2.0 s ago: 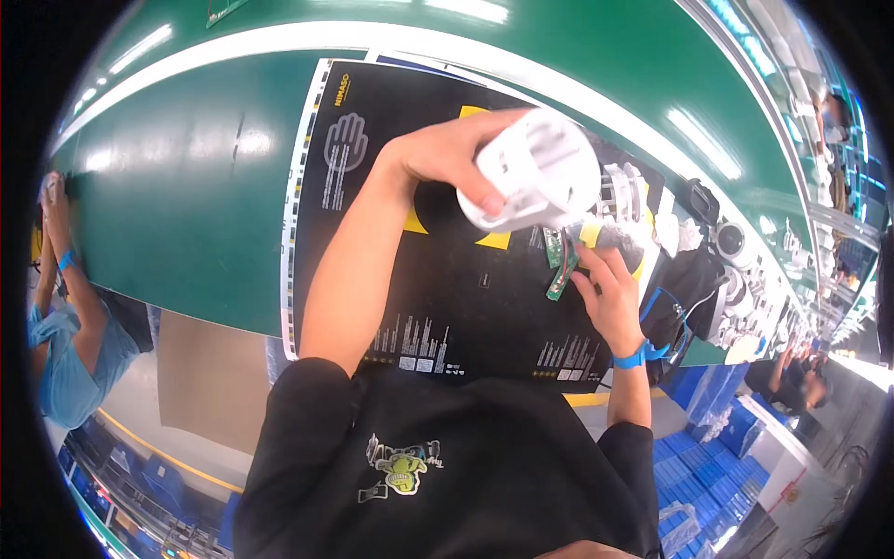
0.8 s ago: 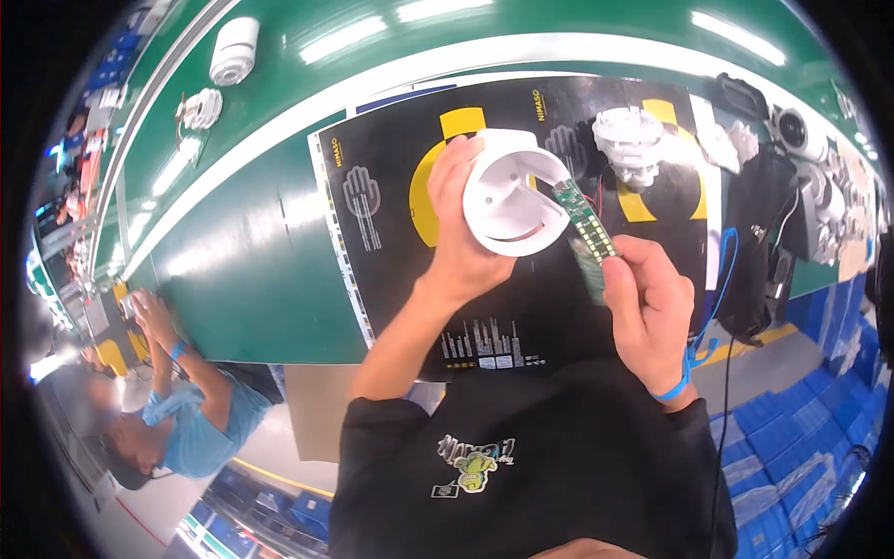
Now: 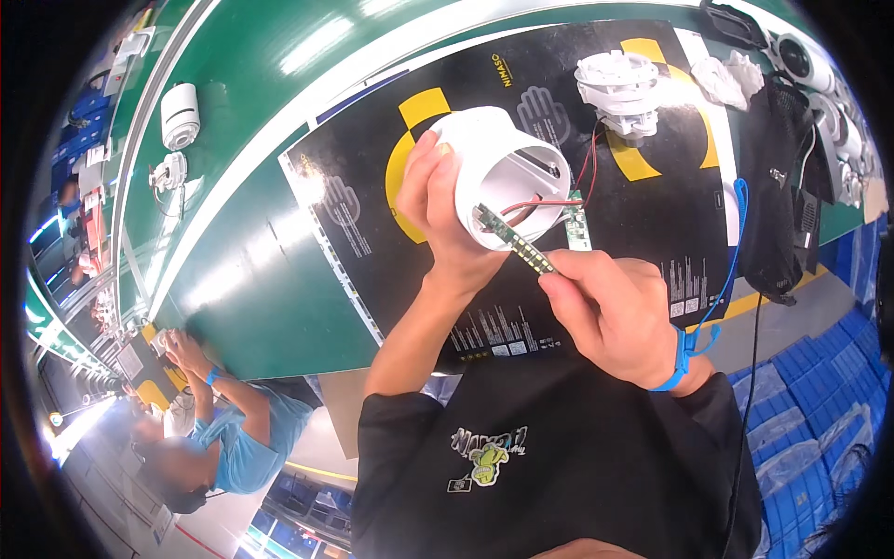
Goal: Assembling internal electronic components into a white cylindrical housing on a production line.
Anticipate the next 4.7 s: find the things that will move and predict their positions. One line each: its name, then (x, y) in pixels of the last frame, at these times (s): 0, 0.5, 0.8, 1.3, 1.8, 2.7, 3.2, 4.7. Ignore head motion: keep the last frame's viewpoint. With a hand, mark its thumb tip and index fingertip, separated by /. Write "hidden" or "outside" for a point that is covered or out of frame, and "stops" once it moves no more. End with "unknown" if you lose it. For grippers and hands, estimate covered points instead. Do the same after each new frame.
white cylindrical housing: (500, 177) (499, 177) (495, 175) (502, 170) (507, 180) (480, 169) (477, 218) (453, 214)
narrow green LED circuit board: (514, 240) (514, 248) (514, 242) (521, 226) (491, 197) (448, 159) hidden hidden
green button circuit board: (577, 224) (577, 224) (577, 224) (577, 224) (577, 224) (577, 224) (577, 224) (526, 257)
right hand: (541, 288)/(551, 263) (545, 296)/(552, 279) (551, 288)/(561, 272) (519, 258)/(540, 233) (534, 227)/(477, 117) (454, 180)/(449, 103) (556, 246)/(543, 214) (555, 255)/(560, 243)

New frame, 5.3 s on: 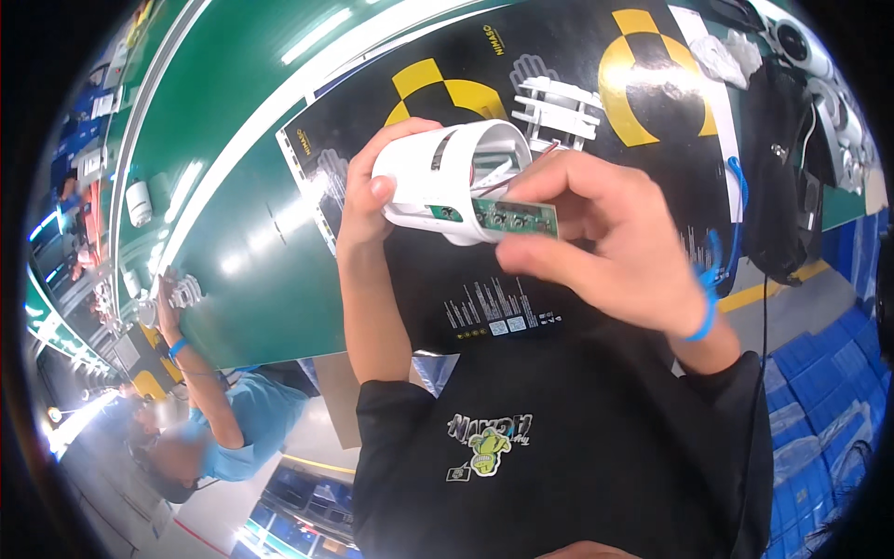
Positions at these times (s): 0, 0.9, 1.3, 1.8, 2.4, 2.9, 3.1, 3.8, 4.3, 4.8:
white cylindrical housing: (450, 179) (530, 163) (547, 161) (536, 169) (467, 181) (419, 197) (437, 189) (452, 188) (444, 200) (284, 21)
white ribbed inner core with wires: (557, 112) (557, 112) (557, 112) (557, 112) (590, 180) (487, 229) (479, 206) (445, 191) (435, 200) (335, 118)
green button circuit board: (496, 217) (485, 219) (474, 196) (468, 192) (438, 187) (414, 175) (405, 170) hidden hidden hidden
left hand: (389, 180)/(434, 127) (400, 181)/(453, 128) (432, 158)/(468, 124) (438, 152)/(470, 131) (400, 162)/(455, 136) (382, 147)/(444, 126) (385, 140)/(451, 120) (495, 232)/(495, 141) (500, 231)/(520, 128) outside
right hand: (516, 247)/(523, 212) (539, 240)/(487, 132) (524, 198)/(466, 138) (523, 163)/(480, 147) (601, 258)/(529, 97) (521, 266)/(410, 202) (524, 277)/(402, 171) (487, 252)/(435, 133) (484, 236)/(450, 113) (468, 136)/(487, 81)

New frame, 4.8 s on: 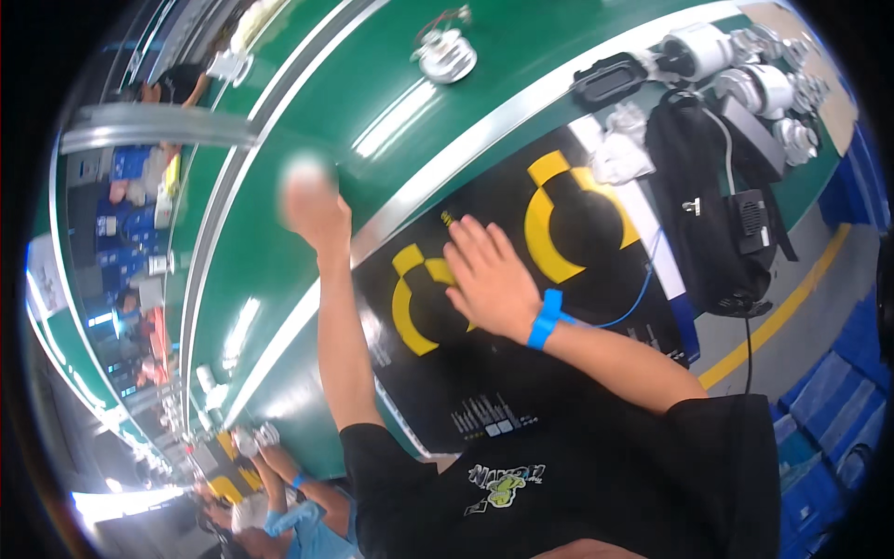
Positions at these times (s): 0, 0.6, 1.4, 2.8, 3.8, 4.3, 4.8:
white cylindrical housing: (306, 189) (239, 292) stops
white cylindrical housing: hidden outside outside (447, 203) (410, 260) (424, 267) (427, 234)
white ribbed inner core with wires: (367, 279) (303, 233) (303, 233) (303, 233) hidden hidden hidden
left hand: (331, 190)/(320, 177) (416, 225)/(413, 226) (454, 217)/(446, 215) (397, 204)/(450, 163) (388, 252)/(417, 200) (404, 259)/(426, 206) (418, 225)/(409, 190)
right hand: (453, 293)/(453, 248) (453, 278)/(450, 266) (441, 195)/(453, 193) (472, 215)/(454, 180) (466, 300)/(436, 200) (474, 304)/(430, 205) (466, 268)/(496, 182)

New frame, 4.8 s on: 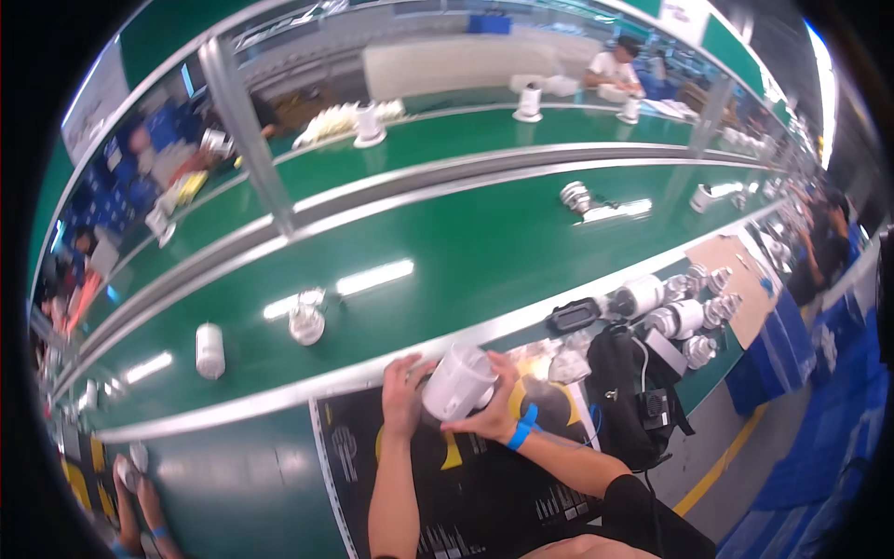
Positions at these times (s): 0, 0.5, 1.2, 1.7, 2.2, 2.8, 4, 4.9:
white cylindrical housing: (458, 383) (466, 397) (458, 391) (456, 389) (453, 385) (462, 383) (454, 383) (385, 359)
white ribbed inner core with wires: (576, 197) (576, 197) (576, 197) (576, 197) (576, 197) (576, 197) (576, 197) (534, 345)
narrow green LED circuit board: hidden hidden (591, 201) (591, 201) (591, 201) (591, 201) hidden (570, 436)
left hand: (418, 380)/(414, 353) (468, 419)/(463, 377) (460, 417)/(437, 375) (456, 410)/(433, 375) (455, 411)/(427, 373) (465, 410)/(442, 371) (467, 402)/(438, 363) (376, 362)/(370, 344)
right hand: (443, 423)/(493, 368) (491, 398)/(481, 349) (475, 408)/(481, 346) (472, 401)/(458, 340) (463, 408)/(469, 340) (471, 402)/(472, 337) (469, 212)/(489, 183) (513, 353)/(520, 325)

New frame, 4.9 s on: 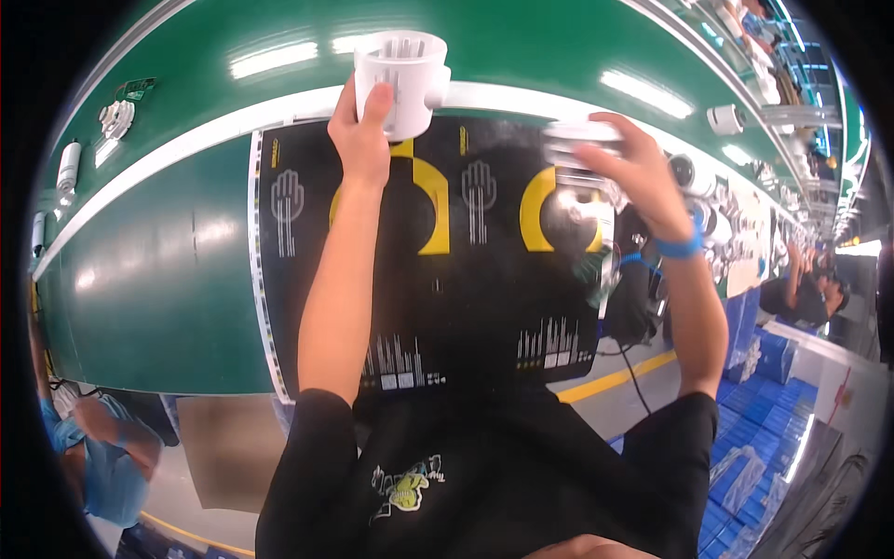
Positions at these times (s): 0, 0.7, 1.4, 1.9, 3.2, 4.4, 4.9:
white cylindrical housing: (400, 84) (430, 98) (428, 202) (467, 161) (439, 200) (442, 211) (440, 209)
white ribbed inner core with wires: (580, 154) (521, 192) stops
narrow green LED circuit board: (603, 279) (528, 257) (649, 243) (568, 230) (450, 237) (459, 246) (459, 238)
left hand: (384, 84)/(377, 66) (383, 108)/(404, 75) (380, 201)/(444, 168) (461, 203)/(451, 124) (442, 217)/(410, 165) (445, 225)/(416, 175) (441, 218)/(419, 177)
right hand: (587, 145)/(591, 122) (561, 246)/(566, 252) (659, 263)/(664, 239) (590, 249)/(581, 236) (479, 269)/(478, 231) (487, 277)/(491, 245) (468, 267)/(475, 222)

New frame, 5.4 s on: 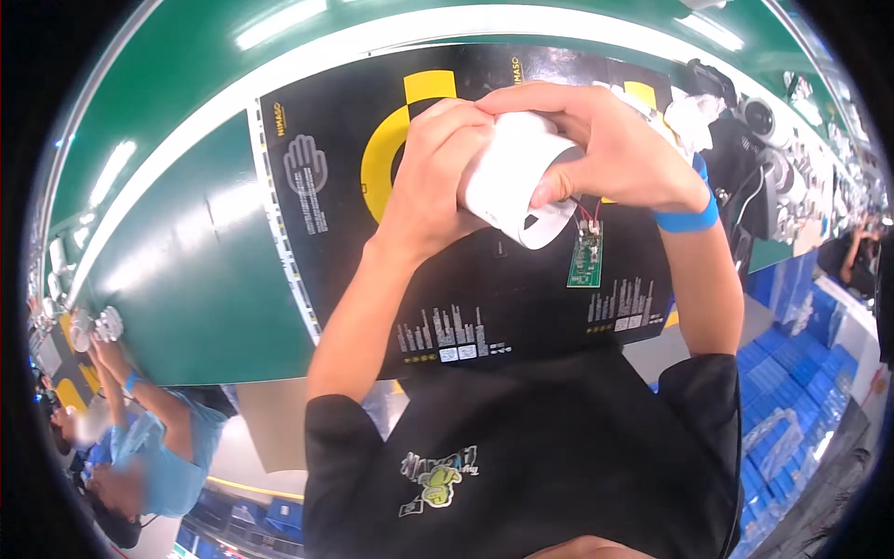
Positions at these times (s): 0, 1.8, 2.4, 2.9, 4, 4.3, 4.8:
white cylindrical housing: (520, 179) (478, 198) (462, 184) (443, 210) (467, 189) (474, 189) (491, 198)
green button circuit board: (587, 254) (580, 248) (564, 232) (489, 278) (533, 242) (519, 232) (481, 228)
left hand: (514, 188)/(493, 130) (433, 166)/(473, 140) (414, 167)/(444, 132) (377, 189)/(430, 138) (438, 160)/(463, 133) (443, 155)/(462, 134) (470, 168)/(480, 142)
right hand: (528, 214)/(485, 112) (579, 259)/(580, 251) (554, 241)/(558, 237) (500, 297)/(515, 278) (569, 282)/(536, 145) (555, 260)/(539, 147) (506, 216)/(484, 116)

